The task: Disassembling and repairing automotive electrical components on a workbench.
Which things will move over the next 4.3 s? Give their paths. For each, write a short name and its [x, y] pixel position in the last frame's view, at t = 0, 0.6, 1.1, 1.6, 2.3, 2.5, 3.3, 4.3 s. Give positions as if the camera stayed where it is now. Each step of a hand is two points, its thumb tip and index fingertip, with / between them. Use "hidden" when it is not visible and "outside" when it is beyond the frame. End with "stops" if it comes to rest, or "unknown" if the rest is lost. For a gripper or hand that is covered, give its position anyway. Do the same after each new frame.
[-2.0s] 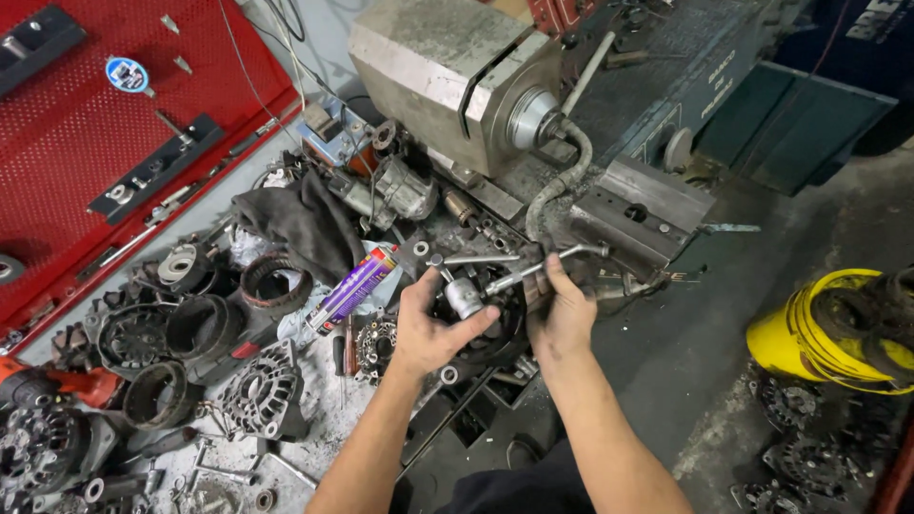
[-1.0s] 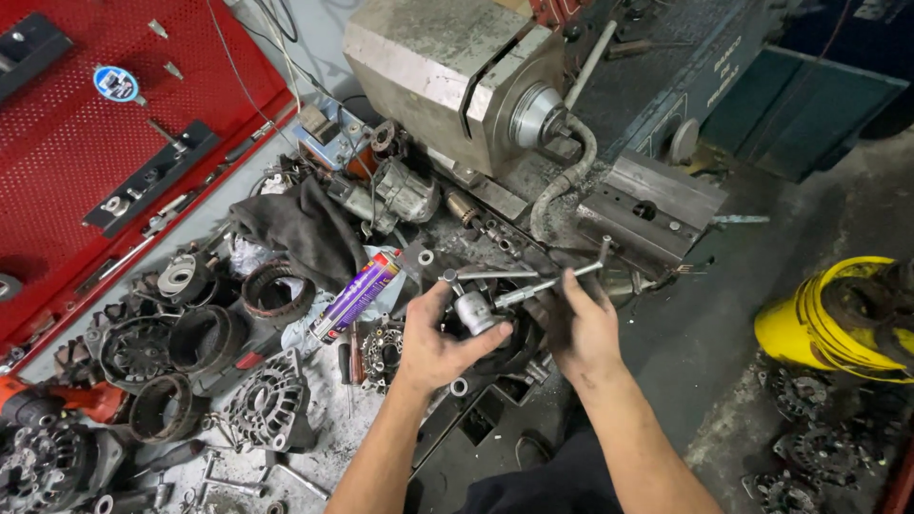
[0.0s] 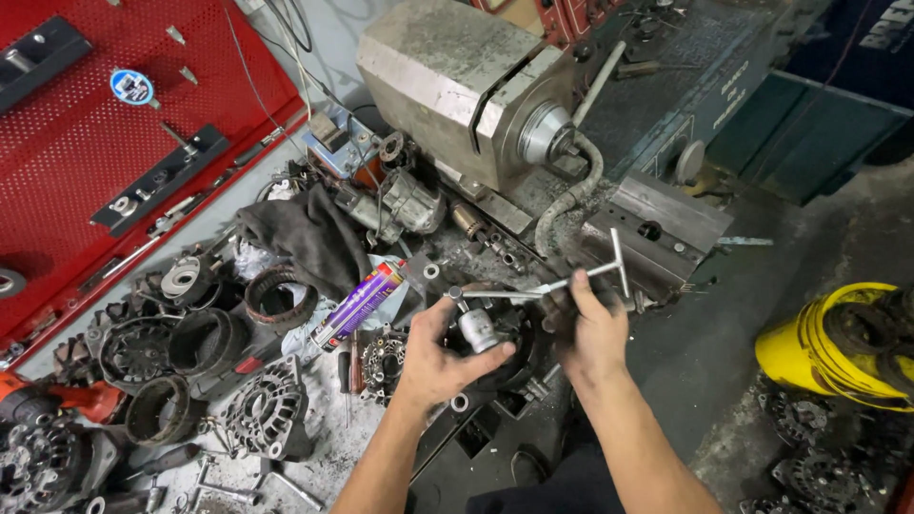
steel T-handle socket wrench: [574, 280] [551, 275] [543, 281] [546, 278] [544, 284] [549, 283] stops
chrome socket with sliding bar handle: [477, 320] [472, 327] [462, 331] [456, 332] [466, 332] stops
left hand: [511, 351]/[487, 295] [508, 359]/[486, 302] [501, 361]/[473, 324] [498, 358]/[462, 330] [500, 363]/[475, 321] stops
right hand: [578, 267]/[579, 271] [547, 272]/[550, 274] [544, 270]/[547, 279] [545, 269]/[550, 275] [534, 273]/[545, 269] [536, 276]/[549, 280] [534, 272]/[546, 276] [540, 263]/[544, 273]

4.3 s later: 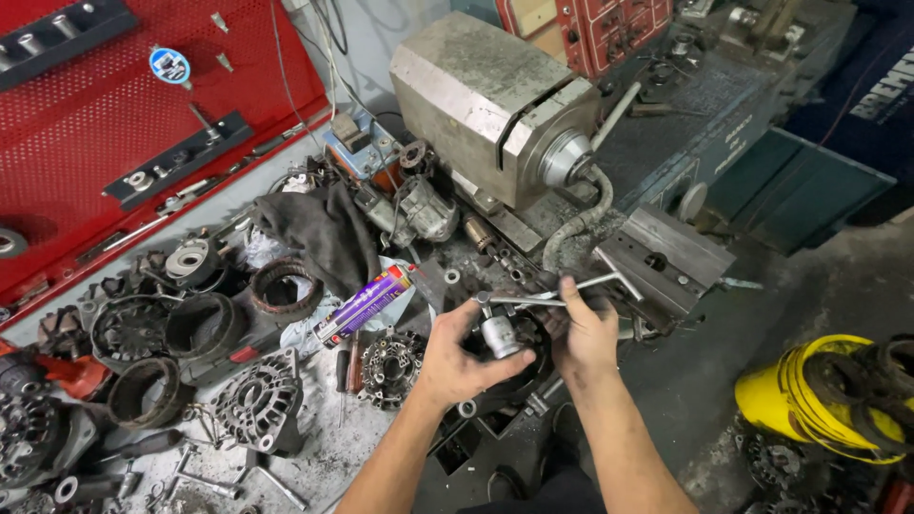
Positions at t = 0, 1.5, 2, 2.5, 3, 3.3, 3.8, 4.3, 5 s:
steel T-handle socket wrench: [574, 288] [564, 289] [579, 305] [586, 308] [578, 316] [584, 319] [581, 318] [584, 328] [590, 324]
left hand: [535, 360]/[514, 313] [531, 361]/[512, 304] [533, 358]/[516, 300] [534, 359]/[516, 300] [531, 358]/[513, 310] [534, 359]/[515, 309] [531, 362]/[513, 312] [529, 366]/[515, 307] [543, 356]/[534, 293]
right hand: [566, 271]/[567, 282] [573, 281]/[572, 283] [586, 290]/[600, 293] [578, 297]/[624, 292] [582, 303]/[611, 307] [616, 307]/[630, 324] [611, 331]/[622, 314] [632, 317]/[632, 312] [641, 303]/[635, 308]

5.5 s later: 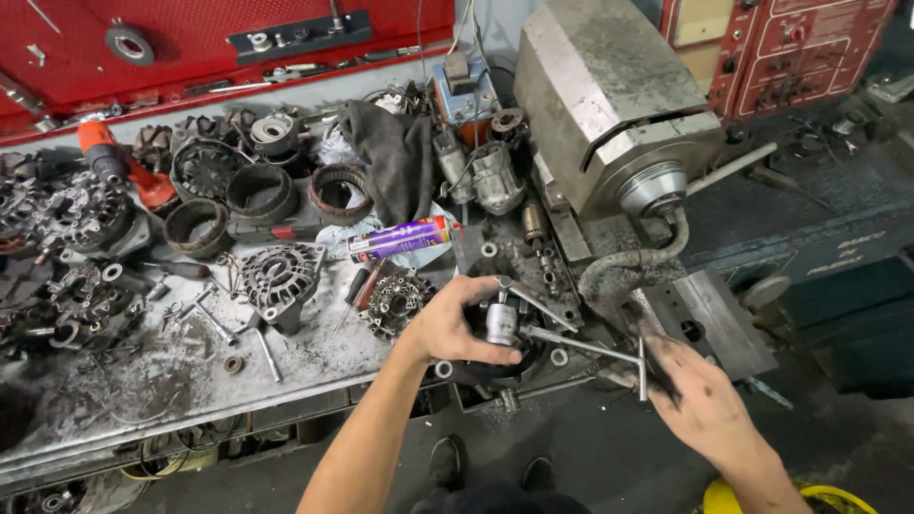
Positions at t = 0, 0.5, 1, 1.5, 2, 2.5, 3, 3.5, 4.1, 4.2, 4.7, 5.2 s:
steel T-handle socket wrench: [586, 347] [599, 330] [600, 324] [590, 317] [597, 332] [590, 326] [599, 334] [593, 320] [579, 323] [581, 322] [590, 309] [589, 308]
left hand: [511, 357]/[506, 320] [504, 357]/[516, 306] [505, 359]/[518, 307] [508, 362]/[519, 307] [502, 363]/[520, 306] [502, 366]/[520, 309] [501, 368]/[521, 307] [503, 368]/[521, 311] [509, 366]/[515, 313] [513, 366]/[515, 313] [505, 359]/[504, 313] [511, 362]/[515, 306]
right hand: [645, 386]/[642, 337] [653, 342]/[641, 338] [628, 342]/[627, 326] [617, 327]/[629, 326] [639, 344]/[632, 346] [631, 343]/[646, 315] [636, 353]/[636, 334] [609, 350]/[646, 300] [600, 331]/[604, 329] [600, 319]/[622, 337] [599, 349]/[634, 272] [613, 323]/[614, 300]

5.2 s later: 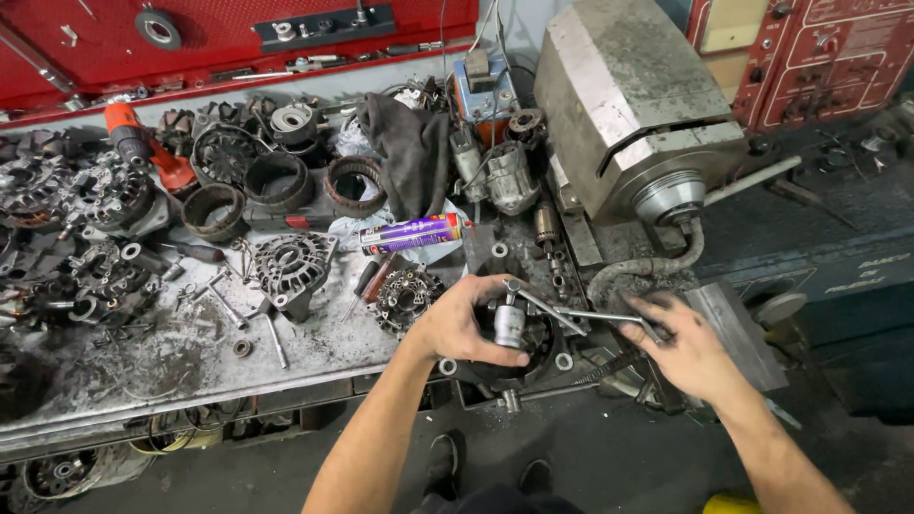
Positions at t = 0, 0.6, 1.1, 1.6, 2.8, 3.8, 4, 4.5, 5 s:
steel T-handle socket wrench: [603, 317] [604, 322] [603, 320] [598, 328] [612, 321] [599, 331] [607, 332] [613, 352] [620, 375]
right hand: [627, 333]/[628, 310] [645, 317]/[658, 338] [642, 349]/[630, 314] [612, 315]/[624, 347] [646, 304]/[629, 312] [643, 367]/[633, 321] [646, 343]/[644, 330] [585, 338]/[584, 346] [685, 381]/[683, 393]

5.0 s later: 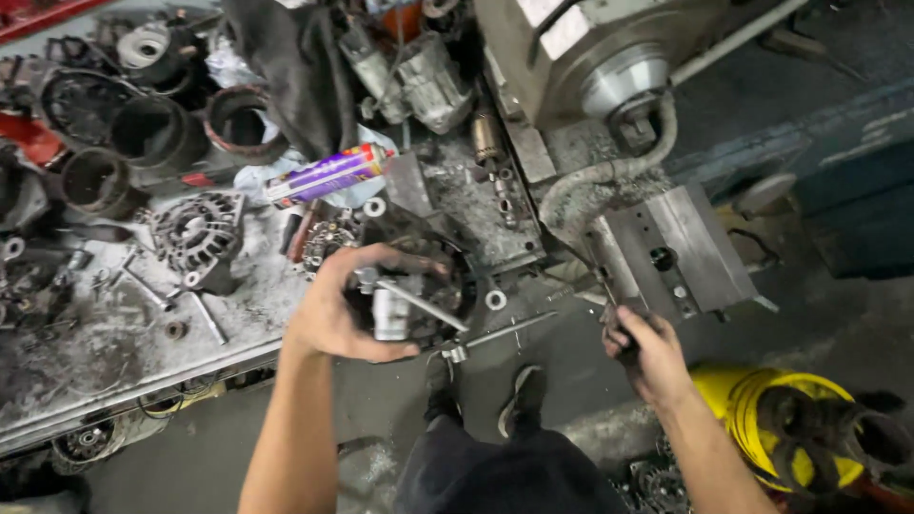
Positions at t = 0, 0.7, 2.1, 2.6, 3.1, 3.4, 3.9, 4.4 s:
steel T-handle socket wrench: [516, 337] [516, 337] hidden hidden outside [507, 415] [450, 401] [474, 340]
chrome socket with sliding bar handle: [390, 306] [389, 292] hidden [360, 224] [392, 254] [382, 304] [386, 332] [375, 335]
left hand: [417, 355]/[408, 272] [423, 329]/[413, 259] unknown
right hand: [621, 308]/[619, 321] [599, 426]/[593, 437] unknown

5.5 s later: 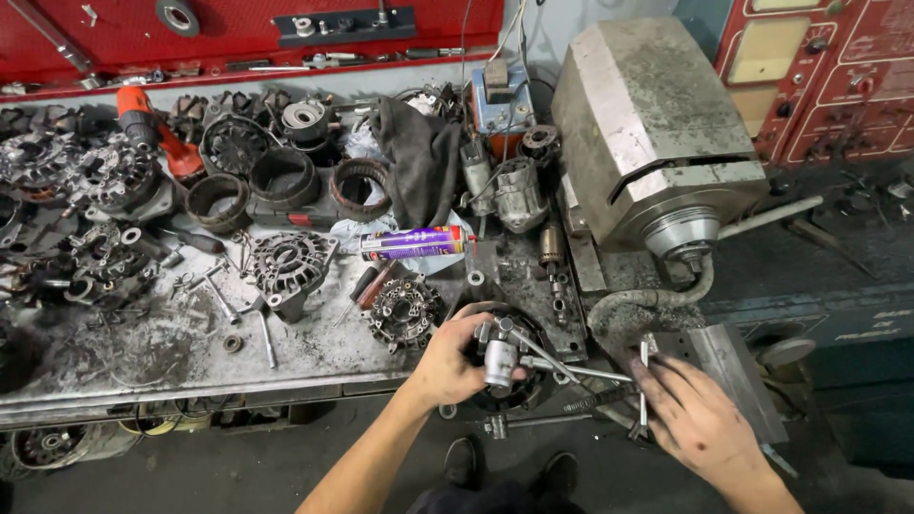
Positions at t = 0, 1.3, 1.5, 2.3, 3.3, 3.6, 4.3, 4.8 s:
steel T-handle socket wrench: [588, 373] [589, 348] [588, 342] [586, 348] [601, 293] [539, 287] hidden hidden
chrome socket with sliding bar handle: [501, 354] [500, 356] [500, 359] [501, 362] [505, 360] [509, 355] [498, 356] [483, 364]
left hand: [521, 379]/[508, 343] [515, 377]/[505, 345] [512, 378]/[508, 344] [510, 377]/[510, 340] [508, 374]/[514, 330] [505, 383]/[512, 317] [500, 408]/[507, 316] [489, 410]/[495, 341]
right hand: [653, 416]/[638, 359] [638, 364]/[624, 328] [640, 352]/[631, 320] [591, 393]/[640, 320] [624, 319]/[629, 307] [555, 315]/[567, 304] [613, 397]/[569, 347] [553, 425]/[545, 410]

